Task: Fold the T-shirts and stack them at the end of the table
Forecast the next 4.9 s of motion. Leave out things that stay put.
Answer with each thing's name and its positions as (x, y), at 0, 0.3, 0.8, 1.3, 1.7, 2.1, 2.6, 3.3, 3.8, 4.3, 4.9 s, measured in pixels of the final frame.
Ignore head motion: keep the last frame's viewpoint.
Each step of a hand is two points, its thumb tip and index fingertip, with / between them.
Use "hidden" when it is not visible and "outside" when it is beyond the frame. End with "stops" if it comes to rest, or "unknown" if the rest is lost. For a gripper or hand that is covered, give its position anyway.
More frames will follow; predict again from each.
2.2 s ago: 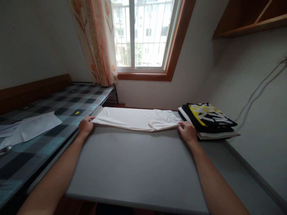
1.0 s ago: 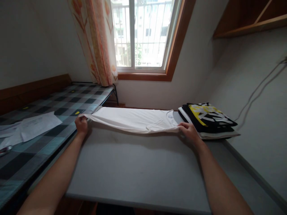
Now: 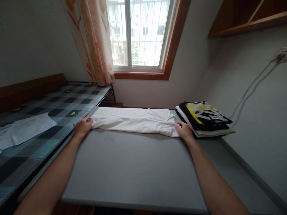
left hand: (92, 120)/(92, 120) (88, 118)/(89, 116) (88, 120)/(88, 120) (88, 122)/(88, 120) (92, 121)/(93, 118) (98, 121)/(98, 123) (99, 128)/(100, 126) (98, 121)/(99, 120) (97, 121)/(97, 121) (102, 122)/(103, 121) (108, 126)/(110, 119)
right hand: (176, 125)/(175, 124) (175, 125)/(175, 125) (175, 125)/(176, 124) (179, 127)/(177, 125) (176, 125)/(174, 123) (173, 127)/(171, 126) (177, 128)/(176, 127) (177, 127)/(176, 129) (177, 127)/(176, 126) (158, 129)/(157, 124) (157, 130)/(157, 124)

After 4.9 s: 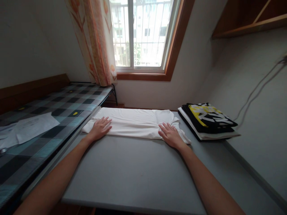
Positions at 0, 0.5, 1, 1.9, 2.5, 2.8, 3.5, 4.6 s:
left hand: (110, 127)/(112, 120) (111, 128)/(112, 121) (110, 128)/(111, 121) (115, 130)/(117, 123) stops
right hand: (159, 132)/(159, 126) (166, 130)/(166, 124) (168, 131)/(167, 124) (161, 134)/(160, 127) stops

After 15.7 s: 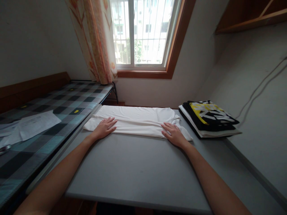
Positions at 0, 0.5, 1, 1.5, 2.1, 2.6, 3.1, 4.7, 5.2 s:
white T-shirt: (136, 121) (136, 121) (137, 121) (137, 121) (137, 121) (136, 121) (136, 126) (133, 130) (136, 130)
left hand: (116, 128)/(117, 121) (116, 128)/(117, 121) (113, 125)/(114, 123) (112, 133)/(112, 128) (113, 129)/(113, 130) (114, 125)/(114, 117) (110, 135)/(110, 125) (119, 122)/(121, 119) (119, 122)/(120, 118)
right hand: (162, 132)/(160, 126) (162, 132)/(160, 125) (168, 128)/(166, 125) (169, 132)/(172, 134) (169, 128)/(171, 131) (165, 129)/(166, 122) (167, 137)/(167, 129) unknown

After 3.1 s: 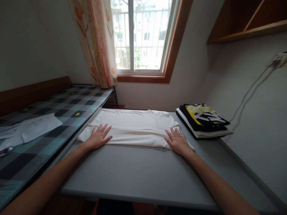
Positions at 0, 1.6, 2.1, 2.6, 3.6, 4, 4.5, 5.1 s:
left hand: (111, 136)/(111, 127) (120, 124)/(121, 121) (120, 124)/(121, 121) (123, 123)/(124, 121) (151, 118)/(152, 112) (150, 122)/(154, 116) (148, 122)/(152, 117) (151, 122)/(152, 120)

